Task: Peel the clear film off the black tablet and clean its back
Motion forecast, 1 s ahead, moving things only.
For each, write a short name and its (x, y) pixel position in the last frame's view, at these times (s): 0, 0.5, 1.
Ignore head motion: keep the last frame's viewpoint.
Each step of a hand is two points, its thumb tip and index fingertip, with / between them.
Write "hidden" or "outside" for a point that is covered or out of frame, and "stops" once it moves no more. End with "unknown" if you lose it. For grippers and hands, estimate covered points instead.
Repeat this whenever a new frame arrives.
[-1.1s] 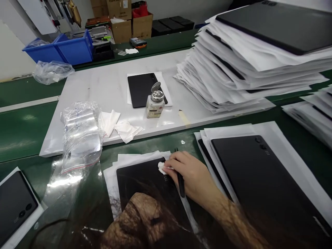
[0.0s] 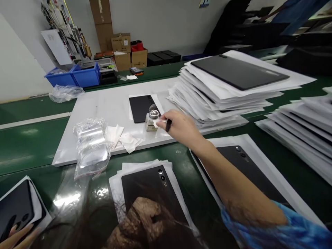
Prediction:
small white wipe: (156, 123) (167, 174) (156, 110)
black tweezers: (168, 125) (182, 181) (162, 110)
right hand: (158, 124)/(159, 127) (166, 170)/(169, 178) (155, 108)/(154, 112)

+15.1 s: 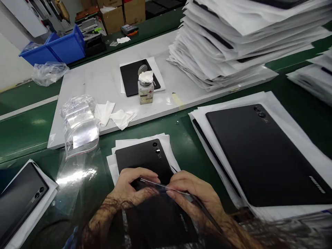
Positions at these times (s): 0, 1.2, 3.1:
black tweezers: (200, 204) (206, 177) (195, 144)
clear plastic film strip: (161, 185) (161, 186) (171, 188)
left hand: (163, 194)/(162, 178) (168, 191)/(163, 186) (165, 186)/(161, 189)
right hand: (164, 189)/(161, 191) (171, 178)/(181, 183) (178, 141)/(184, 147)

